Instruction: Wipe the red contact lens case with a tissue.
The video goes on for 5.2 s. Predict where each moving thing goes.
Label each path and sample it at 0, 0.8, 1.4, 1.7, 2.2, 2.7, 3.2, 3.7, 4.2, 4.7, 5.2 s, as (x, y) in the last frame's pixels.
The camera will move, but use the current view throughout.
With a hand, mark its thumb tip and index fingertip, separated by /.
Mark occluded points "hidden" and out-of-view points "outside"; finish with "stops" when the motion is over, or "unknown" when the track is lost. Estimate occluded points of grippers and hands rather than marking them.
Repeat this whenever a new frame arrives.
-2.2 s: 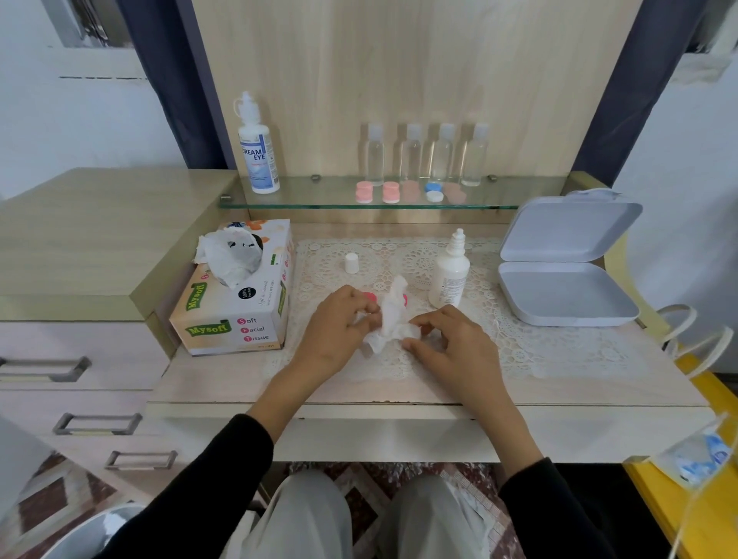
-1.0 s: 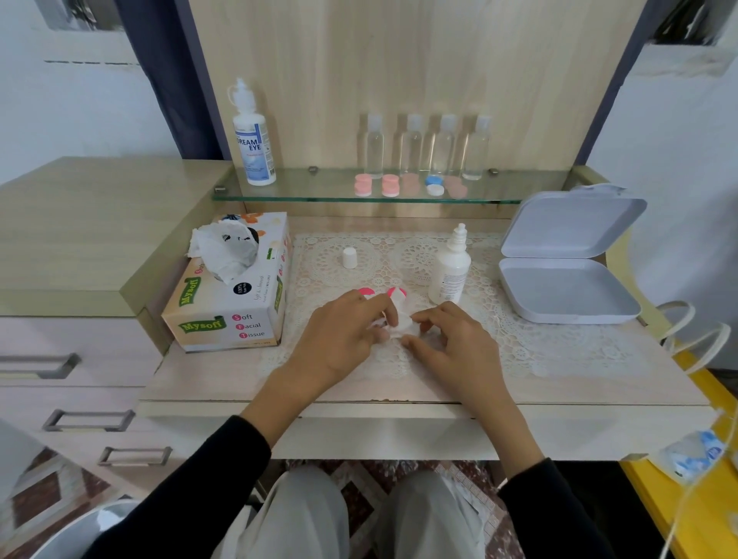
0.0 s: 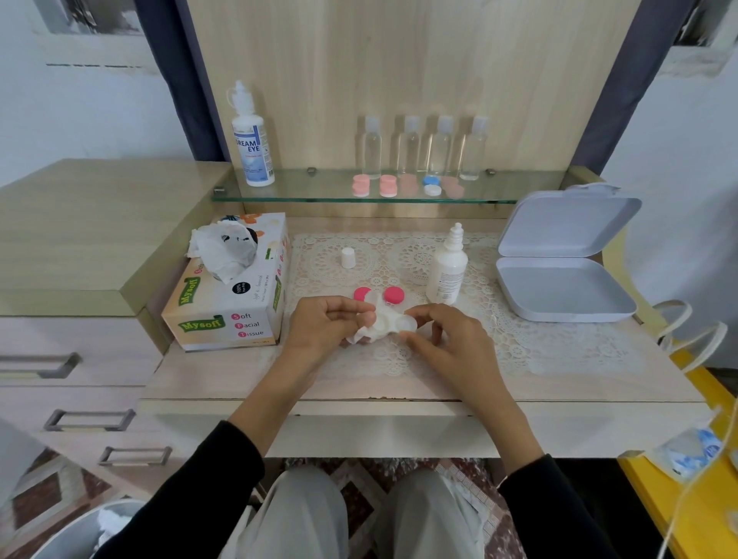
crumpled white tissue: (378, 319) (396, 304) (370, 309) (350, 311) (399, 309) (424, 291) (417, 301) (411, 303) (395, 310) (388, 319) (388, 318)
white contact lens case base: (400, 324) (394, 330) (392, 330) (391, 330) (393, 329) (364, 331) (370, 339) (386, 329) (381, 328) stops
left hand: (375, 319)/(373, 308) (385, 338)/(403, 314) (386, 337)/(379, 315) (373, 313)/(366, 304) (398, 323)/(399, 301) (362, 335)/(386, 305) (350, 333)/(382, 317) (385, 338)/(379, 325) stops
right hand: (401, 333)/(406, 319) (401, 337)/(409, 324) (401, 337)/(404, 321) (401, 336)/(404, 322) (402, 324)/(405, 315) (439, 307)/(447, 298) (430, 317)/(437, 305) (425, 318)/(427, 309) (415, 323)/(411, 320) (396, 331)/(397, 319) (400, 335)/(400, 323)

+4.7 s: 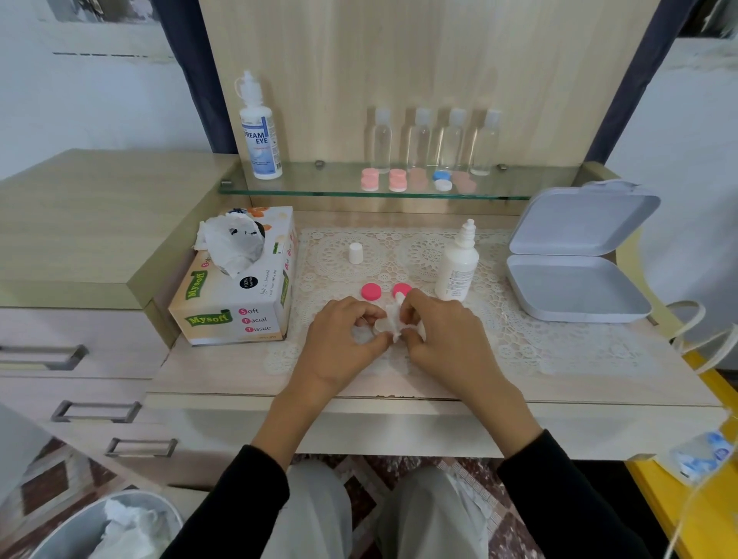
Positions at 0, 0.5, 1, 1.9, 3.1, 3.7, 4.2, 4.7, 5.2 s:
crumpled white tissue: (397, 316) (397, 315) (420, 288) (427, 317) (419, 310) (411, 305) (412, 329) (413, 322) (429, 289)
white contact lens case base: (384, 326) (386, 326) (398, 328) (398, 327) (396, 326) (404, 325) (396, 326) stops
right hand: (405, 329)/(406, 316) (408, 332)/(409, 320) (418, 305)/(423, 299) (435, 327)/(427, 308) (427, 328)/(433, 324) (428, 311)/(413, 309) (418, 319)/(406, 314) (415, 315)/(421, 306) (421, 311)/(436, 280)

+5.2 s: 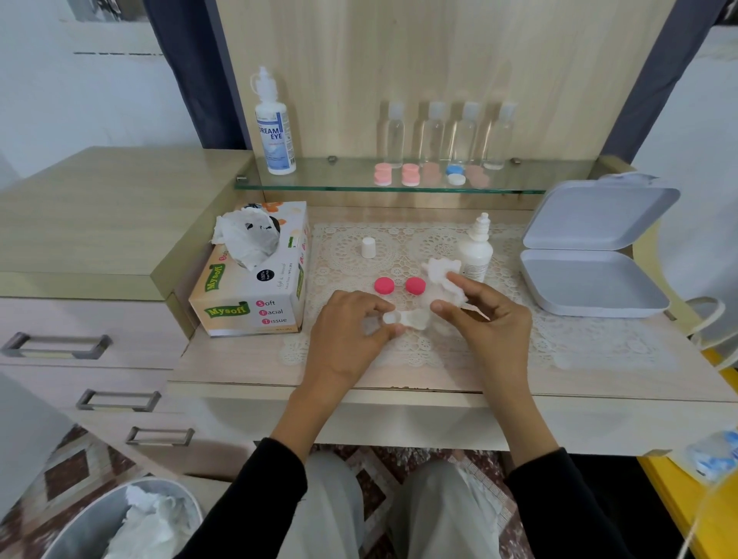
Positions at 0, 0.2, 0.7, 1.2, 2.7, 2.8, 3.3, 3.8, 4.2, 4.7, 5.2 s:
crumpled white tissue: (443, 282) (439, 287) (406, 310) (406, 311) (166, 384) (127, 403) (90, 534) outside outside hidden hidden
left hand: (407, 323)/(396, 305) (406, 323)/(397, 304) (406, 322)/(394, 304) (403, 322)/(390, 305) (125, 402)/(134, 388) (93, 421)/(102, 410) (45, 540)/(59, 521) outside (77, 532)/(91, 510) (188, 393)/(204, 376) (379, 332)/(371, 302)
right hand: (434, 304)/(450, 273) (433, 309)/(448, 271) (427, 320)/(420, 306) (418, 321)/(409, 298) (190, 399)/(193, 382) (161, 416)/(161, 396) (128, 532)/(106, 523) outside (112, 513)/(89, 506) (228, 368)/(208, 367) (430, 322)/(418, 314)

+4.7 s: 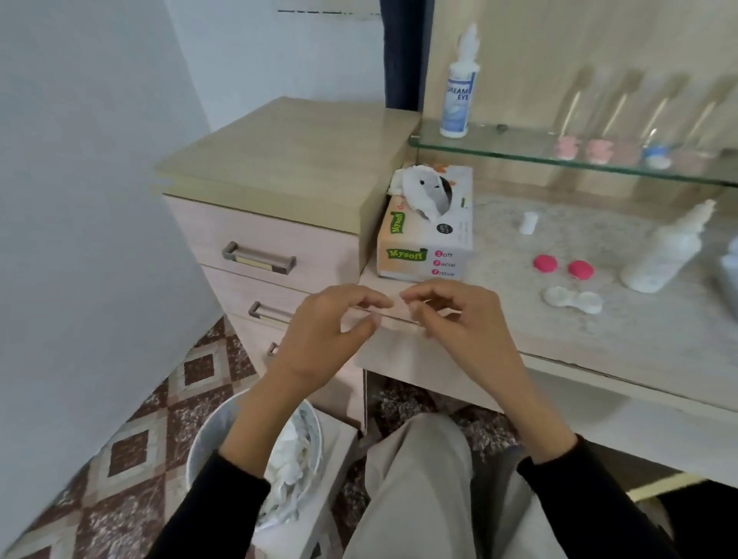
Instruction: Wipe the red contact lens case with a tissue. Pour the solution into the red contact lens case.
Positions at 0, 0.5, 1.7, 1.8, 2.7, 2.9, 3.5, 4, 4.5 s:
small white solution bottle: (665, 252) (665, 252) (612, 272) (610, 273) (614, 268) (614, 268) (623, 269) (649, 282) (647, 281)
left hand: (379, 316)/(391, 305) (554, 306)/(544, 275) (568, 302)/(559, 285) stops
right hand: (413, 304)/(400, 298) (615, 308)/(608, 296) (634, 283)/(631, 249) (646, 282)/(627, 249) (660, 252)/(630, 240) (661, 250)/(630, 240) (668, 257)/(642, 240) (682, 284)/(669, 256) (685, 269)/(667, 252)

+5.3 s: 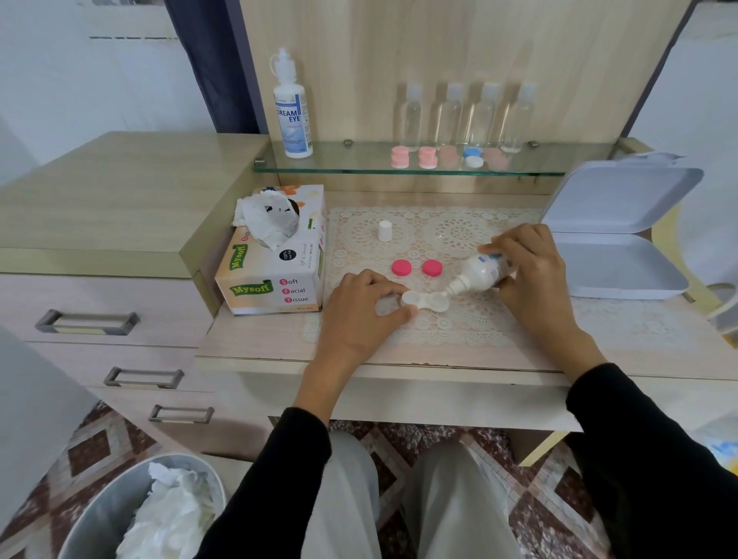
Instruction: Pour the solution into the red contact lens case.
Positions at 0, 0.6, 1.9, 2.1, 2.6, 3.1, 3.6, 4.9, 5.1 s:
red lens case cap: (401, 267) (401, 267) (401, 267) (401, 267) (401, 272) (409, 298) stops
small white solution bottle: (481, 272) (484, 237) stops
left hand: (416, 304)/(408, 288) (418, 303)/(408, 288) (421, 307)/(409, 290) (400, 289)/(400, 272) (407, 276)/(407, 262) (415, 305)/(417, 286) (425, 309)/(414, 283) (411, 310)/(429, 295) (426, 307)/(417, 286)
right hand: (499, 272)/(489, 249) (458, 260)/(483, 235) (429, 312)/(433, 288) stops

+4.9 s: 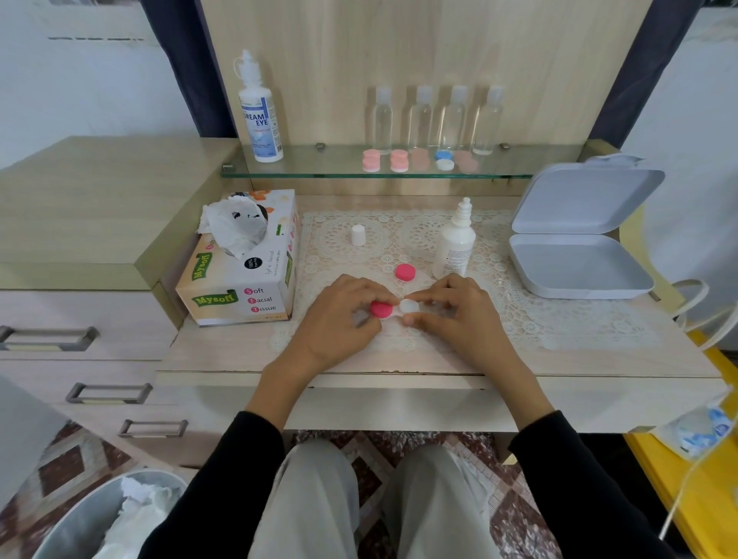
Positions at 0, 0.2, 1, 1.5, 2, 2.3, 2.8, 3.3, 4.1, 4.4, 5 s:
red lens case cap: (405, 272) (405, 272) (405, 272) (403, 273) (408, 299) (408, 304) stops
left hand: (381, 316)/(400, 300) (397, 312)/(389, 291) stops
right hand: (400, 316)/(406, 292) (400, 316)/(406, 292) (417, 286)/(414, 271) (404, 269)/(411, 266) (408, 304)/(409, 294) (407, 311)/(408, 300) (401, 312)/(409, 301) (400, 322)/(404, 292) (400, 311)/(404, 291) (397, 314)/(409, 293) (396, 317)/(409, 302)

